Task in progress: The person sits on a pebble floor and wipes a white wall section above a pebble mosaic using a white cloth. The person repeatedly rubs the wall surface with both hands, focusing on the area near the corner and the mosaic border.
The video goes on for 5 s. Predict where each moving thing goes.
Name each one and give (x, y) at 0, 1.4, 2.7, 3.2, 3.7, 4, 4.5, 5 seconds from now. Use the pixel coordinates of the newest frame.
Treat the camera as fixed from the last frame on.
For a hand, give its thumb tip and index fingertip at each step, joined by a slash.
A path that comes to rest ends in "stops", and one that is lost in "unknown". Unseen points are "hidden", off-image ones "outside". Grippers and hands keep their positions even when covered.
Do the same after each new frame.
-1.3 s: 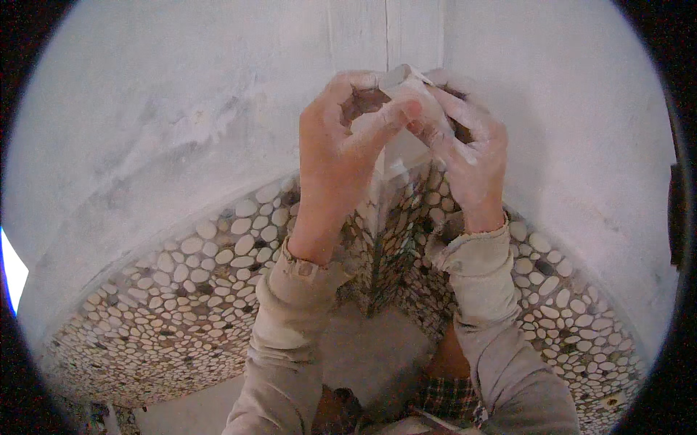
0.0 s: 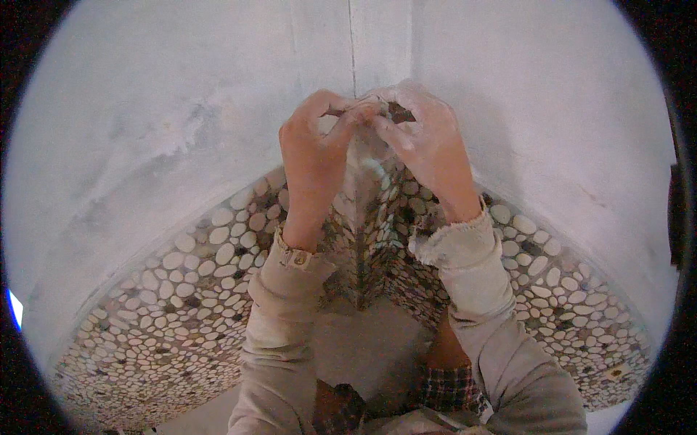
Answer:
folded white cloth or sanding sheet: (368, 107) (412, 77) (408, 87) (406, 66) (407, 68) (401, 97) (403, 31) (411, 159)
left hand: (368, 111)/(345, 107) (377, 126)/(334, 83) unknown
right hand: (371, 121)/(377, 97) (418, 40)/(424, 39) (412, 68)/(415, 47) (412, 44)/(413, 35) (410, 50)/(411, 36) (414, 79)/(421, 67) (413, 21)/(415, 2) (416, 123)/(416, 134)

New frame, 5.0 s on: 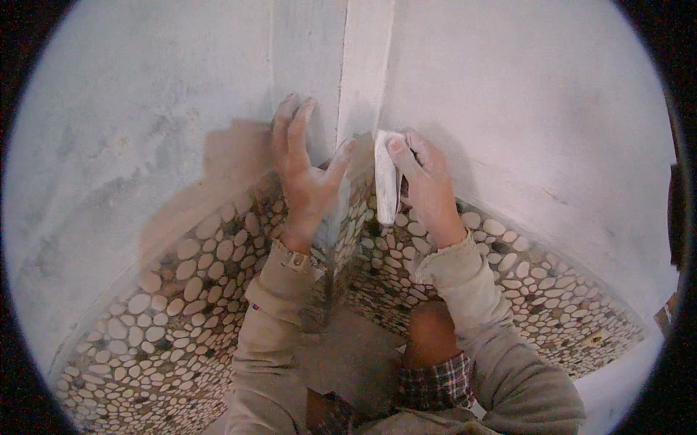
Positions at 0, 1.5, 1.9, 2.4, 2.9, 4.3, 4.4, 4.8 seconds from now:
folded white cloth or sanding sheet: (386, 174) (375, 207) (453, 92) hidden hidden (410, 48) (396, 123) (383, 150)
right hand: (393, 138)/(388, 148) (382, 201)/(384, 185) (446, 118)/(432, 89) (420, 28)/(409, 7) (428, 17)/(413, 0) (427, 97)/(413, 79) (413, 134)/(395, 121) (401, 149)/(386, 130)

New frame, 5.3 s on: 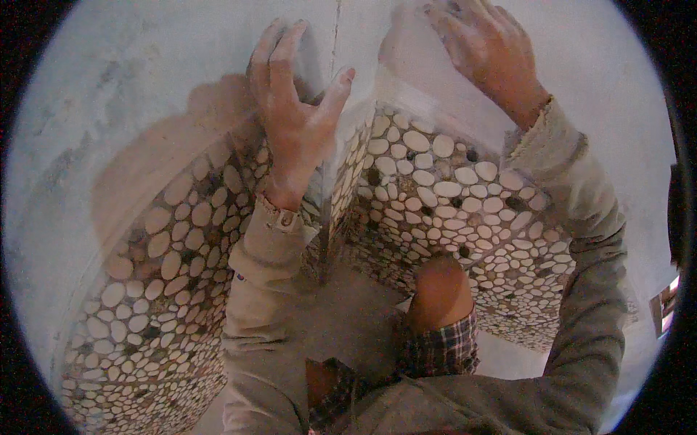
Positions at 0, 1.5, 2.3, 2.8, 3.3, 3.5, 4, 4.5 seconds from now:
folded white cloth or sanding sheet: hidden (515, 159) (558, 198) (570, 244) (540, 259) (527, 253) (525, 252) (514, 255)
left hand: (344, 76)/(303, 26) (331, 67)/(286, 28) (331, 78)/(293, 39) (317, 66)/(276, 31) (273, 77)/(248, 47) (260, 79)/(236, 52) (277, 68)/(241, 43) (280, 74)/(251, 43)
right hand: (439, 48)/(431, 26) (536, 191)/(523, 160) (567, 219)/(567, 195) (562, 254)/(569, 248) (537, 272)/(545, 256) (531, 267)/(532, 256) (527, 268)/(529, 254) (513, 274)/(520, 258)

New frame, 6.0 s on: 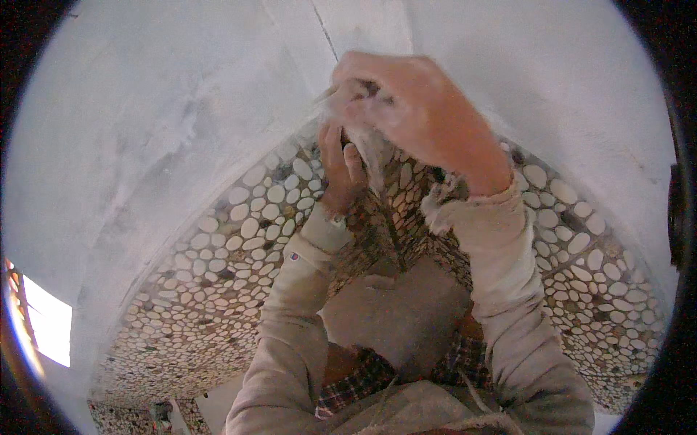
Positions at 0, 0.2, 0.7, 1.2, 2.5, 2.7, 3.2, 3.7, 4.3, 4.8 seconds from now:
folded white cloth or sanding sheet: (346, 103) (373, 104) (302, 73) (218, 95) (339, 64) (337, 68) (337, 81) (333, 63) (347, 82) (331, 52)
left hand: (347, 145)/(335, 118) (349, 137)/(343, 111) (284, 55)/(306, 45) (179, 89)/(208, 78) (334, 85)/(324, 61) (339, 86)/(328, 60) (346, 104)/(330, 73) (344, 91)/(325, 59) (349, 108)/(337, 73) (344, 83)/(330, 51)
right hand: (363, 101)/(345, 83) (377, 93)/(366, 77) (379, 104)/(361, 78) (377, 42)/(378, 17) (381, 64)/(382, 39) stops

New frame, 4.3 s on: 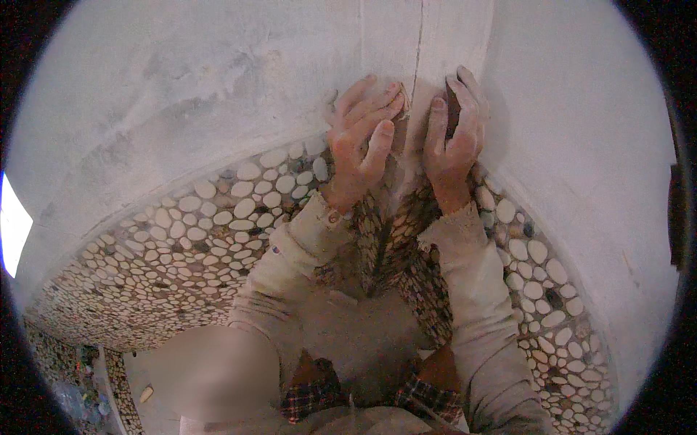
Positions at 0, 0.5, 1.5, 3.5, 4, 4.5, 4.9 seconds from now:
folded white cloth or sanding sheet: (402, 101) (401, 67) (400, 96) (414, 78) (405, 79) (398, 77) (399, 83)
left hand: (394, 128)/(396, 89) (402, 102)/(399, 66) (396, 135)/(397, 93) (417, 126)/(415, 88) (392, 106)/(398, 90) (403, 104)/(396, 85) (401, 128)/(396, 91)

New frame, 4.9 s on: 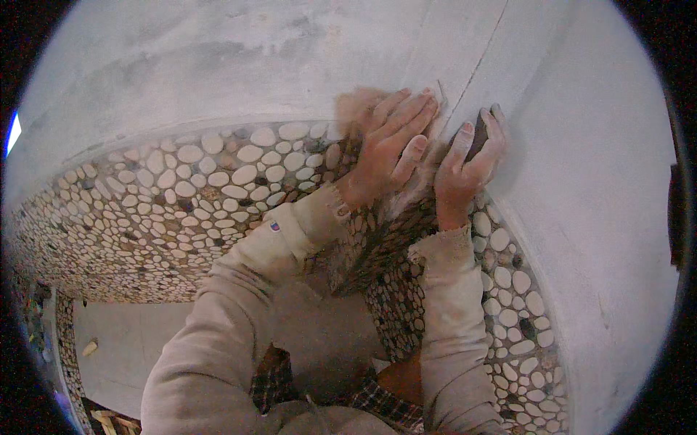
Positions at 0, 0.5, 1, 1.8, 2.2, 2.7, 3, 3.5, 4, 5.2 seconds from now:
folded white cloth or sanding sheet: (436, 100) (433, 55) (453, 99) (452, 105) (441, 103) (436, 100) stops
left hand: (425, 141)/(430, 106) (454, 105)/(431, 56) (437, 148)/(445, 108) (432, 141)/(447, 114) (419, 142)/(436, 111) stops

